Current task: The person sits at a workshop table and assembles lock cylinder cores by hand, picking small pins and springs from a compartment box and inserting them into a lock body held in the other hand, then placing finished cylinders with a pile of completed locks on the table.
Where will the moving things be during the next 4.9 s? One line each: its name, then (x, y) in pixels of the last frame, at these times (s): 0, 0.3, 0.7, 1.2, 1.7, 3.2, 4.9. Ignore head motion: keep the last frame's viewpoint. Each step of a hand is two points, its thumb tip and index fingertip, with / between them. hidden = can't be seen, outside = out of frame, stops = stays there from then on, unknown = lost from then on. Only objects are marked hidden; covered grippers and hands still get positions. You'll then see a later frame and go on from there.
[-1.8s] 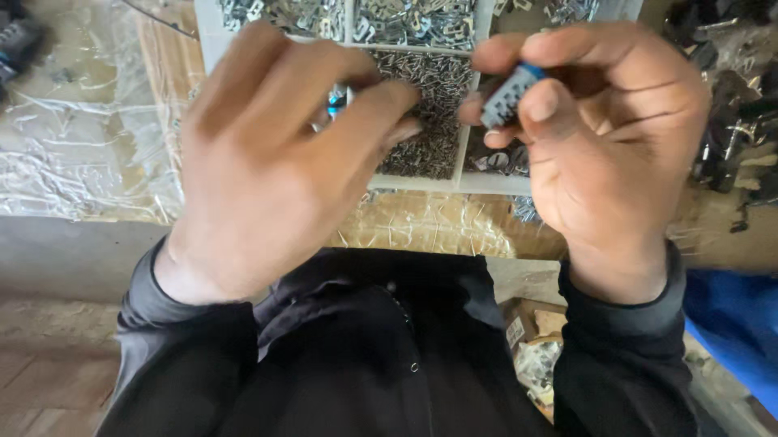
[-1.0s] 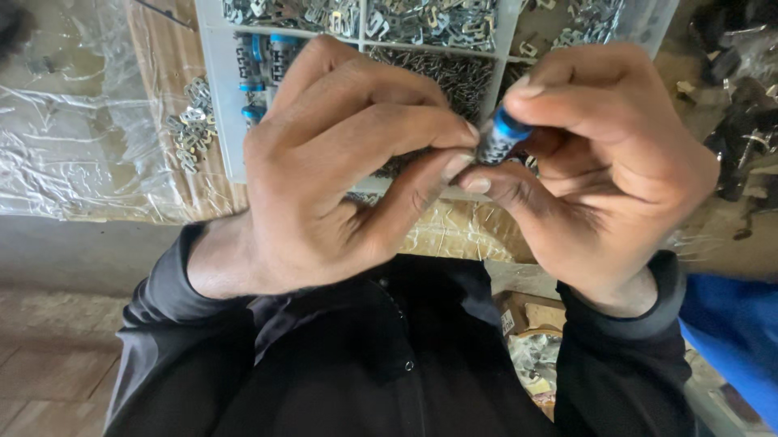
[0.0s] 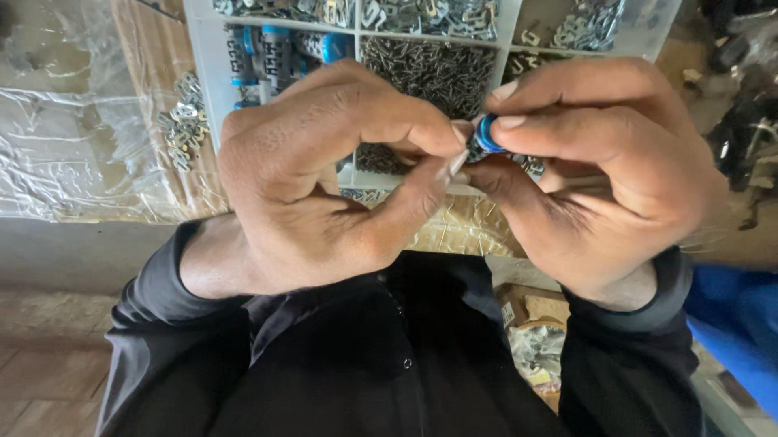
grey lock core with blue cap: (483, 137) (509, 116) (499, 128) (492, 118) (498, 122) (499, 141) (513, 322)
left hand: (426, 155)/(433, 137) (444, 128)/(434, 102) (434, 148)/(419, 125) (500, 131)/(477, 90) (436, 139)/(420, 125) (454, 135)/(419, 124) unknown
right hand: (479, 155)/(510, 125) (488, 144)/(529, 89) (489, 159)/(531, 93) (487, 143)/(520, 87) (488, 158)/(526, 97) (479, 158)/(528, 127) (493, 326)/(533, 311)

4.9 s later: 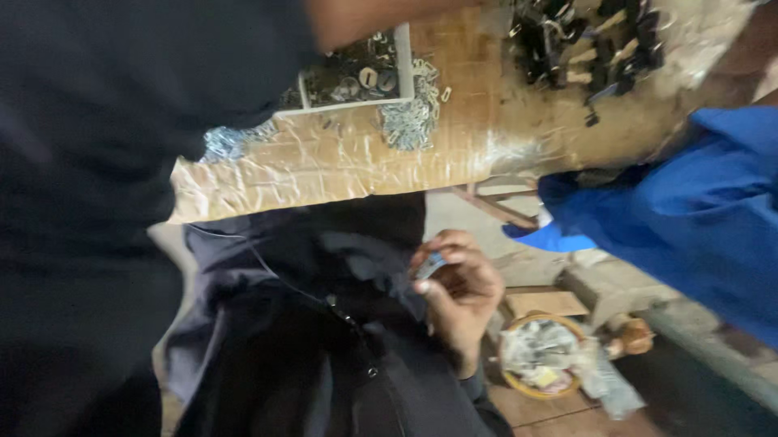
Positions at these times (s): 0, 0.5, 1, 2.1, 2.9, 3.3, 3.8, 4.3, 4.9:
grey lock core with blue cap: (429, 266) (486, 195) (546, 104) (330, 258) (284, 252) (261, 249) (247, 251) (272, 250) (302, 232)
right hand: (414, 277)/(442, 249) (475, 219)/(513, 186) (523, 134)/(578, 97) (325, 277)/(335, 237) (312, 271)/(309, 238) (268, 279)/(259, 230) (256, 277)/(246, 230) (277, 274)/(270, 223) (298, 262)/(303, 214)

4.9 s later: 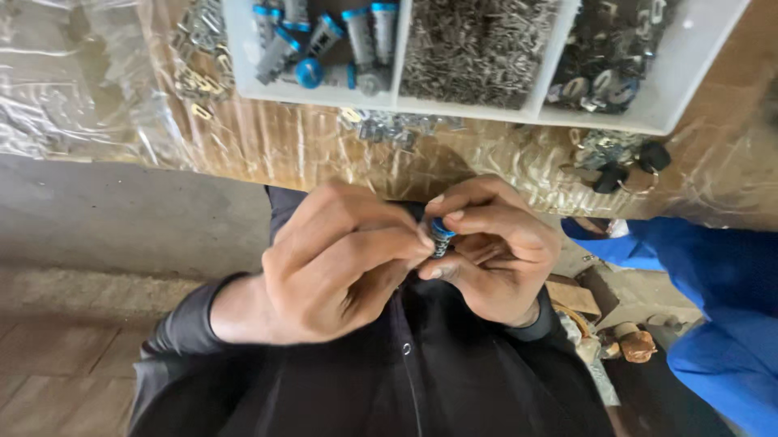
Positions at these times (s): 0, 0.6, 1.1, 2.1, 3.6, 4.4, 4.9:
grey lock core with blue cap: (441, 235) (371, 247) (474, 253) (482, 246) (456, 257) (469, 246) (458, 259)
left hand: (396, 246)/(389, 241) (336, 245)/(339, 221) (335, 225)/(336, 220) (447, 269)/(474, 258) (399, 223)/(398, 185) (451, 273)/(468, 257) (387, 193)/(393, 162)
right hand: (428, 265)/(449, 217) (376, 286)/(371, 241) (465, 282)/(486, 231) (486, 275)/(491, 234) (441, 281)/(462, 238) (470, 271)/(475, 232) (455, 285)/(466, 231)

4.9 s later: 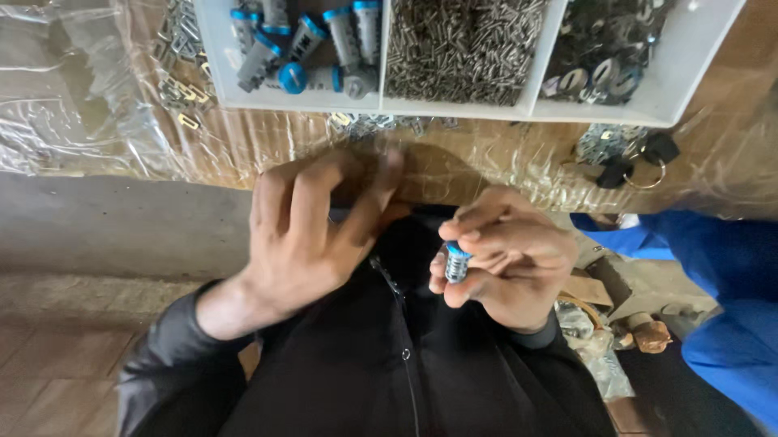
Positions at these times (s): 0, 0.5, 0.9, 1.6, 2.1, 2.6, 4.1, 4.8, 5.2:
grey lock core with blue cap: (457, 261) (466, 253) (445, 269) (565, 224) (385, 206) (367, 389) hidden hidden hidden
grey lock core with blue cap: hidden hidden hidden hidden hidden hidden (619, 62) (571, 89) (570, 87)
black-headed keys on a ring: (638, 161) (638, 161) (638, 161) (357, 168) (324, 242) hidden hidden hidden hidden
left hand: (383, 196)/(388, 164) (394, 238)/(412, 234) (435, 292)/(451, 298) (470, 199)/(466, 171) (383, 228)/(388, 193) unknown
right hand: (455, 288)/(465, 233) (457, 277)/(480, 225) (463, 295)/(461, 253) (581, 240)/(584, 210) (402, 216)/(393, 185) (566, 228)/(632, 175) (563, 108)/outside (531, 130)/(612, 71) (528, 133)/(623, 42)

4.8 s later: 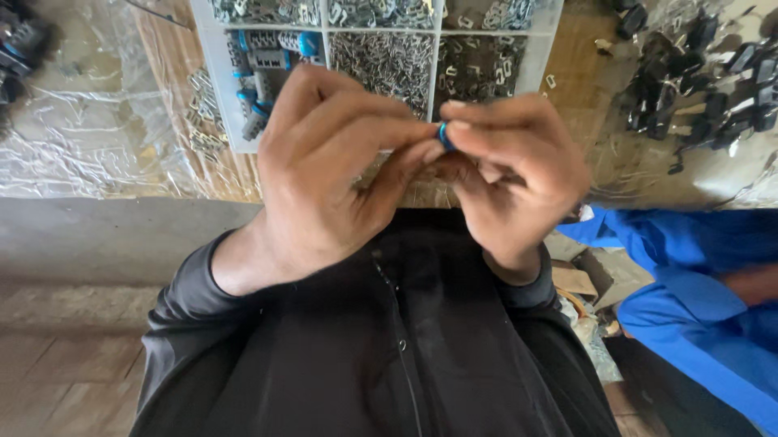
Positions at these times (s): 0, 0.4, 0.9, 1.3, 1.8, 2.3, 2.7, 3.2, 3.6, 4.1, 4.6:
grey lock core with blue cap: (444, 136) (442, 135) (429, 135) (429, 132) (413, 155) (444, 120) (438, 125) (449, 113) (449, 121) (445, 129) (446, 123)
left hand: (430, 134)/(416, 120) (408, 134)/(402, 121) (400, 143)/(390, 137) (388, 146)/(363, 137) (395, 161)/(371, 135) (410, 132)/(407, 116) (405, 141)/(398, 126) (388, 94)/(388, 73) (422, 133)/(406, 126) (431, 120)/(418, 108) (405, 129)/(407, 122)
right hand: (428, 159)/(460, 128) (425, 162)/(463, 112) (418, 145)/(440, 126) (410, 158)/(446, 118) (410, 174)/(423, 141) (424, 150)/(463, 99) (421, 155)/(453, 111) (427, 141)/(460, 94) (422, 143)/(465, 108) (423, 145)/(465, 115) (421, 144)/(461, 107)

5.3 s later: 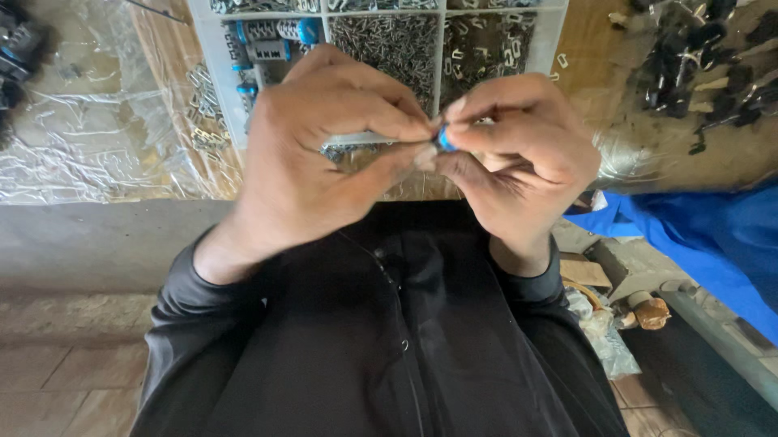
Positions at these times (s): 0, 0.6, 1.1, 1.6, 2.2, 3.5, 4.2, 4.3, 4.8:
grey lock core with blue cap: (444, 138) (461, 107) (462, 99) (456, 107) (450, 121) (454, 102) (519, 239) (520, 256) (566, 213)
left hand: (420, 156)/(418, 138) (421, 121)/(423, 104) (395, 80)/(394, 56) (422, 107)/(402, 93) (421, 116)/(403, 106) (392, 71)/(388, 58) (566, 144)/(543, 147) (523, 122)/(508, 123) (423, 275)/(441, 264)
right hand: (429, 151)/(458, 124) (437, 131)/(476, 96) (441, 120)/(478, 85) (430, 125)/(469, 97) (433, 130)/(475, 116) (431, 120)/(472, 93) (499, 252)/(536, 240) (498, 262)/(535, 250) (546, 228)/(589, 212)

